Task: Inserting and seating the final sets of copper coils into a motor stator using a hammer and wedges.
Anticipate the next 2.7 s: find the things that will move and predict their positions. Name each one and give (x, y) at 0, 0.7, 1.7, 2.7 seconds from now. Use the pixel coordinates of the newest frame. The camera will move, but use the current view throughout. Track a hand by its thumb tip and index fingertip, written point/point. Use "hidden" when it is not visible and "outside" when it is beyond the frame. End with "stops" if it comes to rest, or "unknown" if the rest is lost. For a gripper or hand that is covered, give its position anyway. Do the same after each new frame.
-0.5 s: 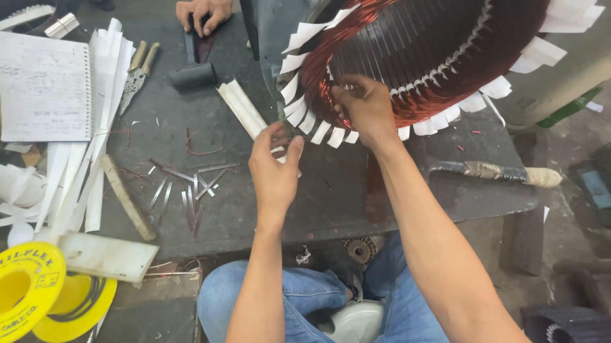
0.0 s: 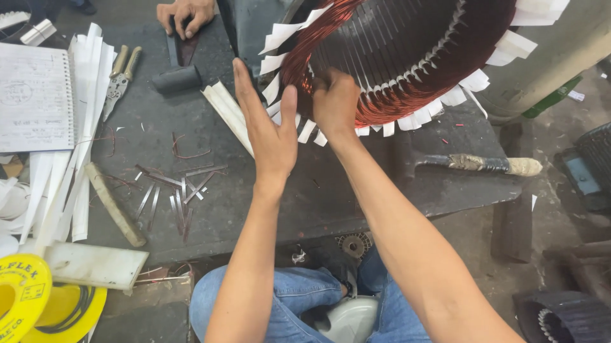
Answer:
motor stator with copper coils: (391, 48) (380, 60) (377, 75) (386, 50)
flat glossy dark reddish strip: (364, 186) (364, 186) (364, 186) (364, 166)
left hand: (288, 91)/(239, 63) (288, 109)/(243, 78) (275, 126)/(255, 133) (371, 149)/(362, 129)
right hand: (322, 82)/(315, 84) (331, 81)/(328, 78) (346, 66)/(349, 83) (444, 172)/(454, 146)

